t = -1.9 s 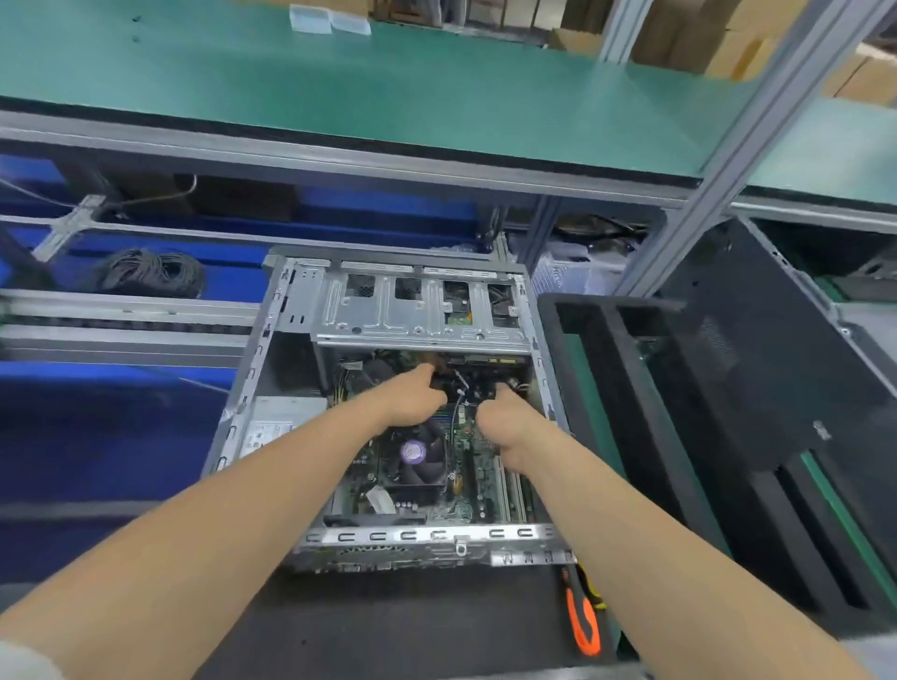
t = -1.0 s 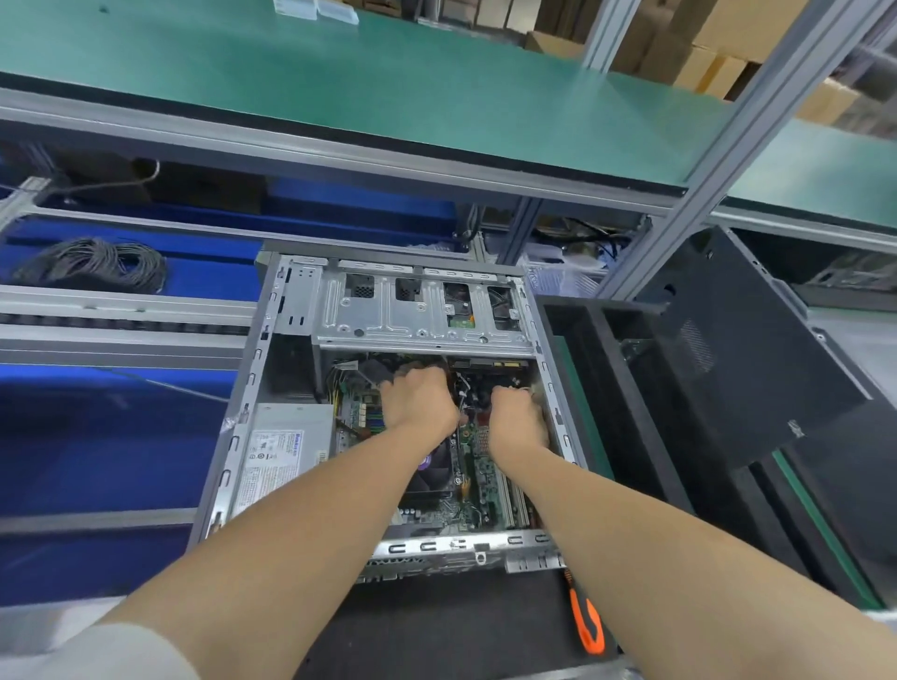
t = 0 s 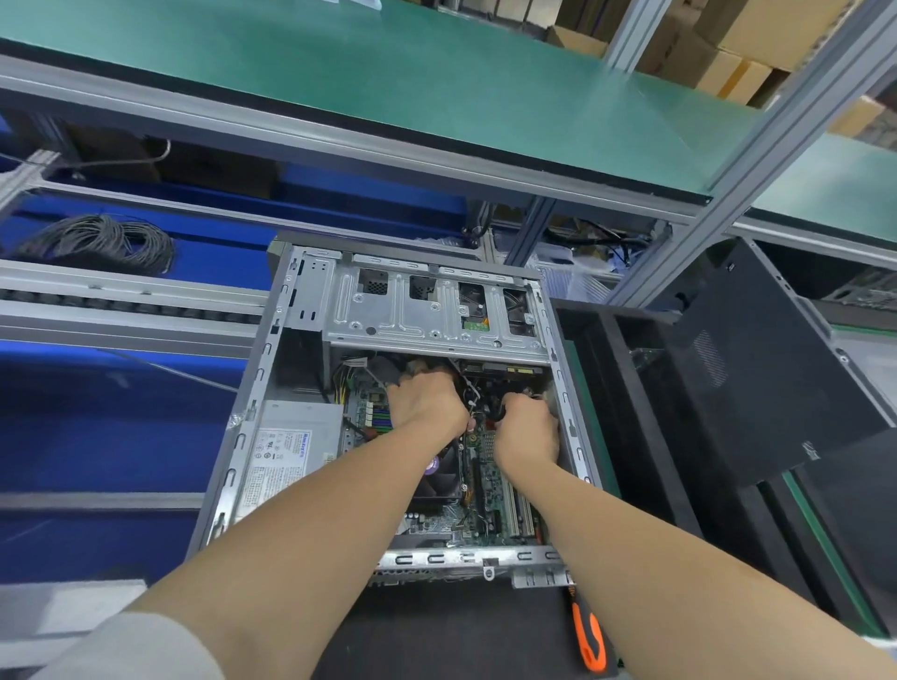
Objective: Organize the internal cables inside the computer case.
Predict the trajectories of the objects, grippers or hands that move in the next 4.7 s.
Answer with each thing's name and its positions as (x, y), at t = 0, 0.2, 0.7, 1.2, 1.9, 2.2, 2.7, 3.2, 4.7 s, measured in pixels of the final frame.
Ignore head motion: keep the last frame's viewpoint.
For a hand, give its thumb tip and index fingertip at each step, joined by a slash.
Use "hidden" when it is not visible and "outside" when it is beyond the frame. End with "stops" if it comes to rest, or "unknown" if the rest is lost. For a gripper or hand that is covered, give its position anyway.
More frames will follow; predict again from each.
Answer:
left hand: (462, 421)/(444, 397) (450, 424)/(445, 399) (446, 424)/(440, 396) (445, 420)/(439, 396) (444, 421)/(442, 401) (444, 418)/(438, 388) (444, 419)/(440, 401) (440, 420)/(440, 396) (466, 407)/(447, 409)
right hand: (530, 428)/(509, 424) (531, 427)/(510, 421) (524, 425)/(510, 422) (524, 427)/(512, 423) (526, 422)/(504, 418) (515, 419)/(488, 413) (513, 410)/(491, 408) (515, 416)/(488, 410) (467, 440)/(471, 436)

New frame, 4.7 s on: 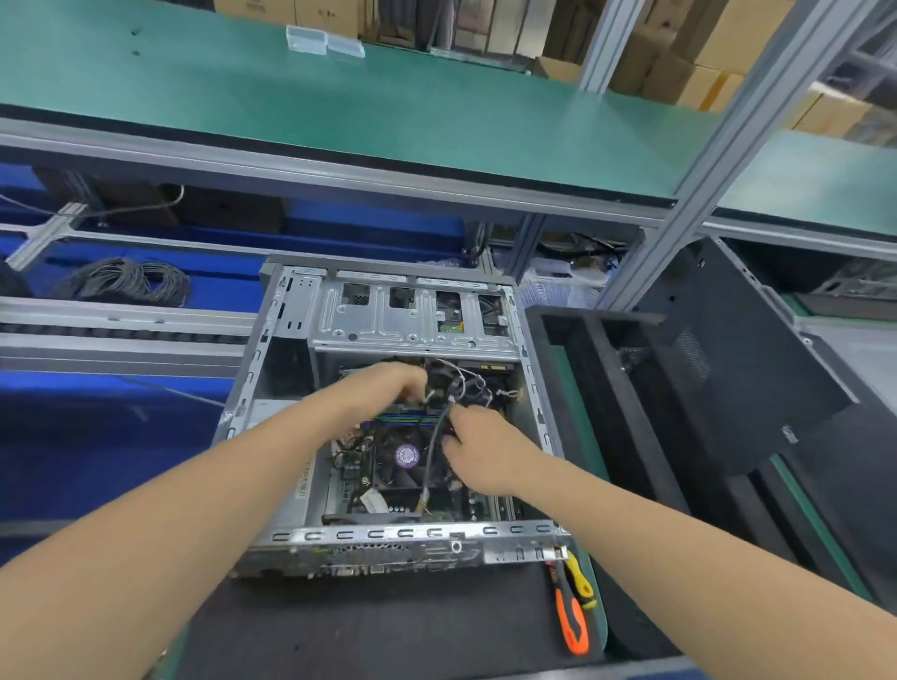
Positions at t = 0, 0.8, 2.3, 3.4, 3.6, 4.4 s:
bundle of black internal cables: (437, 393) (379, 378) (349, 355) (370, 367) stops
left hand: (434, 397)/(420, 402) (382, 367)/(375, 376) (355, 320)/(354, 325) (383, 358)/(367, 352) (384, 361)/(368, 359) (388, 354)/(369, 359)
right hand: (443, 432)/(449, 430) (475, 435)/(465, 425) (344, 465)/(370, 425) (406, 506)/(404, 432) (409, 503)/(411, 438) (399, 476)/(408, 417)

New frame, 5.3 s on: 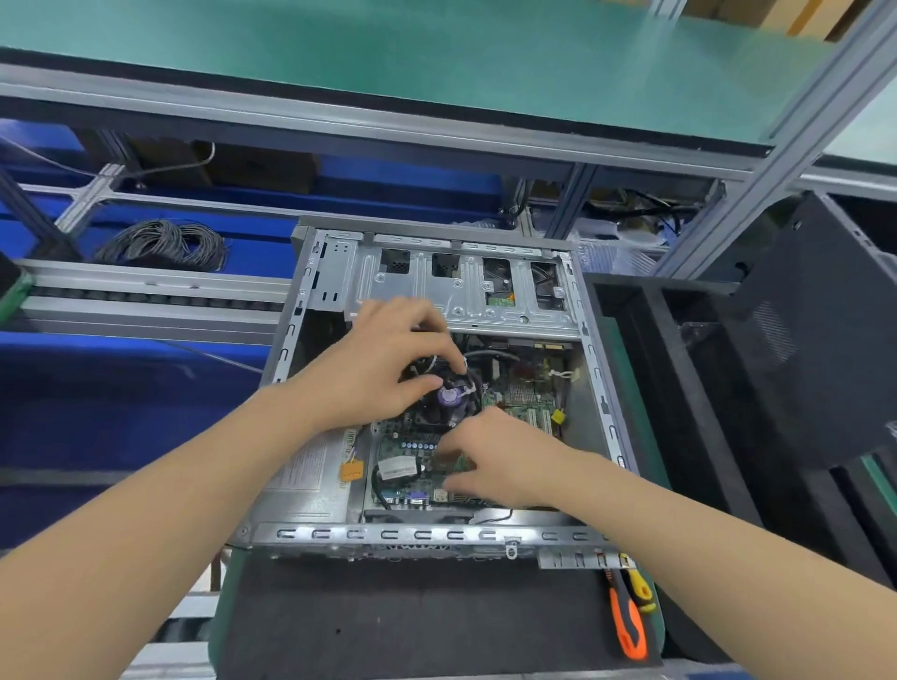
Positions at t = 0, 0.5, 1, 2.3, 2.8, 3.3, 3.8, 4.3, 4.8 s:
bundle of black internal cables: (435, 372) (431, 377) (428, 380) (432, 381) (436, 380) (417, 374) (420, 361) (425, 370) (436, 384)
left hand: (442, 384)/(461, 370) (417, 400)/(471, 388) (420, 416)/(472, 344) (424, 418)/(463, 345) (426, 421)/(465, 346) (436, 472)/(438, 432) (423, 450)/(422, 436) (404, 434)/(475, 426) (449, 494)/(424, 483)
right hand: (442, 481)/(441, 463) (414, 476)/(399, 450) (400, 470)/(418, 447) (409, 476)/(427, 471) (410, 475)/(430, 465) (447, 453)/(457, 466) (526, 501)/(531, 485) (496, 455)/(494, 415) (479, 377)/(453, 377)

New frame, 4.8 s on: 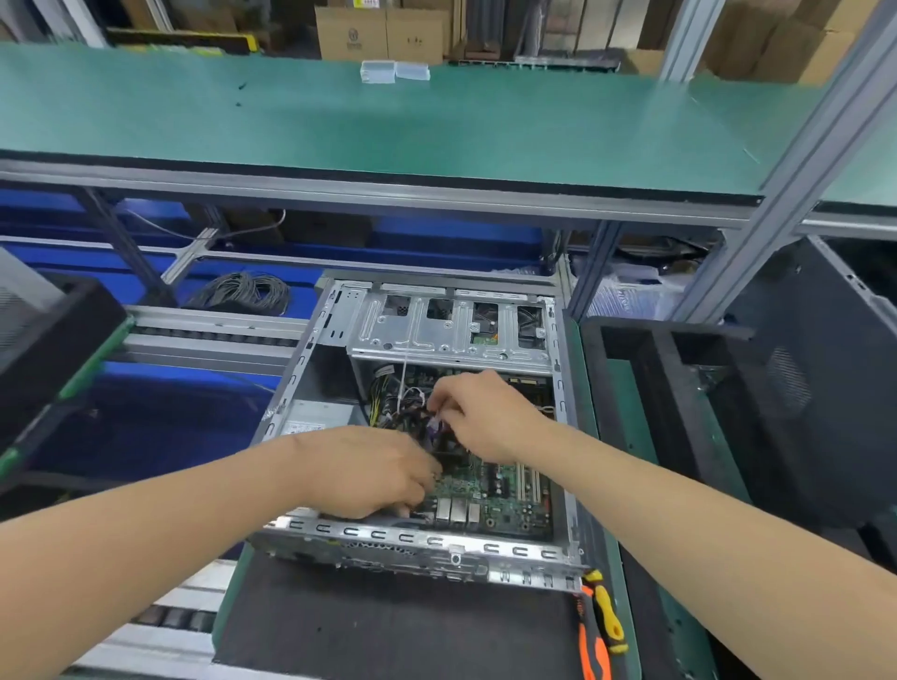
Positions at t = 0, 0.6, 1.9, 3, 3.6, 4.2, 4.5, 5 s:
bundle of black internal cables: (413, 409) (406, 406) (385, 400) (375, 394) (374, 396) (375, 391) (368, 391) (368, 391)
left hand: (414, 506)/(399, 498) (447, 489)/(388, 498) (402, 495)/(340, 482) (359, 498)/(340, 466) (374, 503)/(336, 479) (377, 493)/(336, 477) (373, 482)/(357, 475) (361, 474)/(371, 451)
right hand: (451, 405)/(431, 405) (465, 439)/(393, 411) (450, 463)/(403, 398) (448, 451)/(387, 430) (447, 433)/(394, 409) (445, 421)/(397, 404) (453, 423)/(398, 402) (475, 444)/(401, 403)

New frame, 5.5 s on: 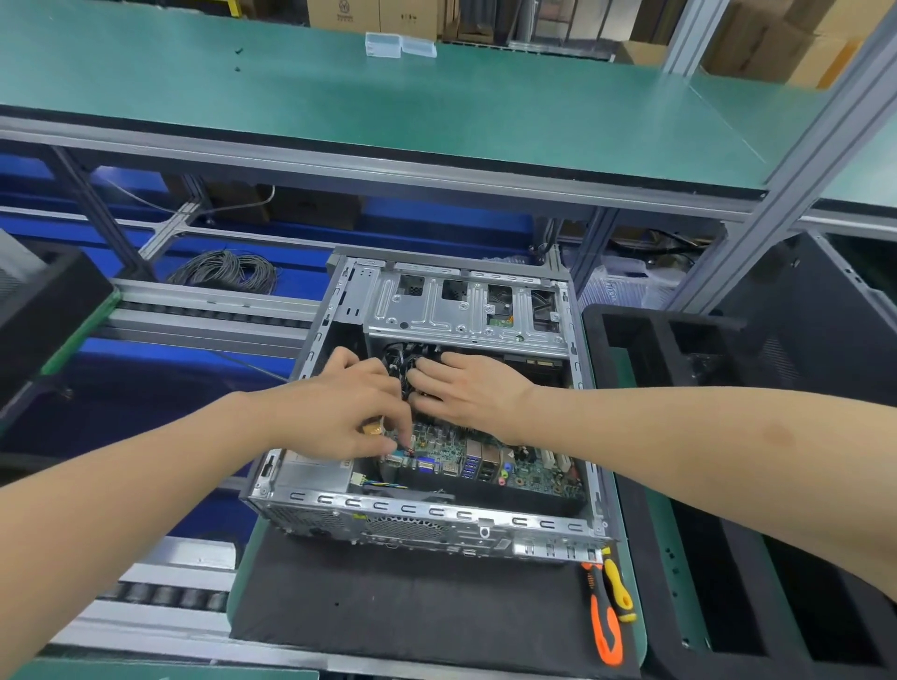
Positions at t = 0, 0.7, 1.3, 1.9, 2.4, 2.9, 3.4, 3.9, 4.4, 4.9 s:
green motherboard with CPU fan: (484, 432) (481, 435) (475, 431) (471, 438) (479, 432) (482, 433) (478, 444) (451, 447) (463, 484) (454, 486)
bundle of black internal cables: (397, 369) (404, 365) (387, 376) (382, 376) (392, 368) (386, 367) (389, 364) (375, 367) (397, 365) (404, 374)
left hand: (404, 445)/(408, 437) (403, 423)/(381, 420) (383, 411)/(390, 396) (372, 418)/(372, 406) (362, 426)/(377, 418) (338, 412)/(376, 405) (384, 357)/(403, 346) (356, 395)/(405, 376) (376, 407)/(402, 398) (391, 397)/(406, 397)
right hand: (480, 419)/(421, 381) (463, 412)/(419, 384) (453, 412)/(403, 388) (480, 411)/(406, 388) (500, 400)/(419, 377) (495, 405)/(412, 377) (493, 415)/(396, 383) (462, 405)/(361, 382) (465, 432)/(375, 410) (420, 449)/(447, 374)

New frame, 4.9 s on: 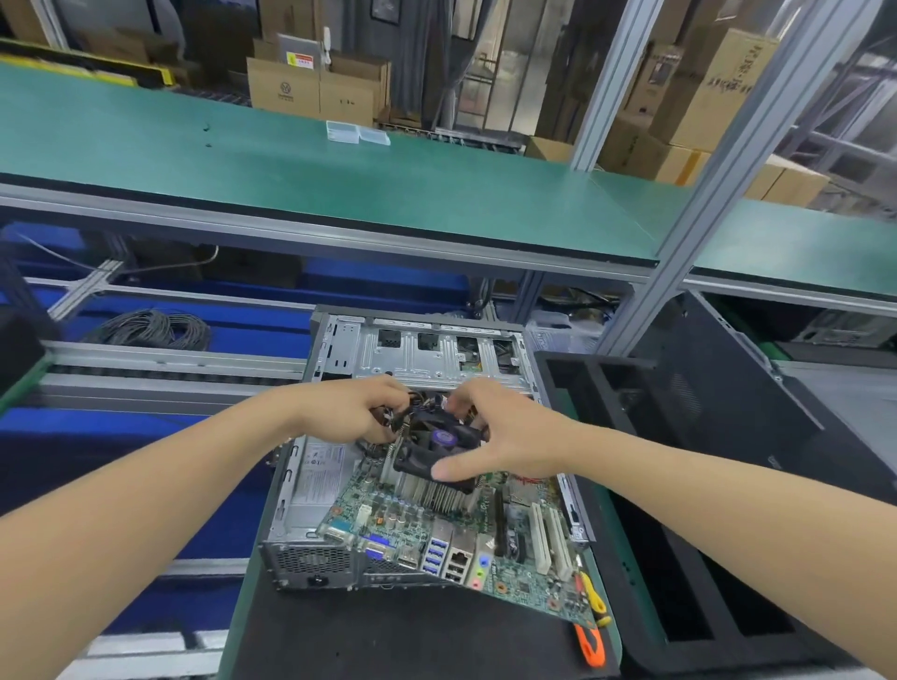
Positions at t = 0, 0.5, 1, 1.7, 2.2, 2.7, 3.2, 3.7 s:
green motherboard with CPU fan: (462, 505) (464, 505) (461, 505) (460, 501) (460, 499) (456, 494) (442, 487) (516, 461)
bundle of black internal cables: (404, 414) (408, 405) (397, 399) (397, 389) (398, 392) (391, 386) (375, 377) (386, 398)
left hand: (393, 436)/(407, 434) (426, 401)/(417, 411) (392, 361)/(413, 386) (387, 411)/(398, 369) (386, 404)/(405, 384) (375, 396)/(387, 389) (359, 391)/(375, 397) (409, 432)/(407, 406)
right hand: (435, 473)/(445, 411) (423, 487)/(431, 431) (425, 485)/(433, 428) (425, 483)/(431, 420) (424, 484)/(428, 423) (424, 473)/(424, 423) (391, 480)/(402, 421) (471, 502)/(439, 408)

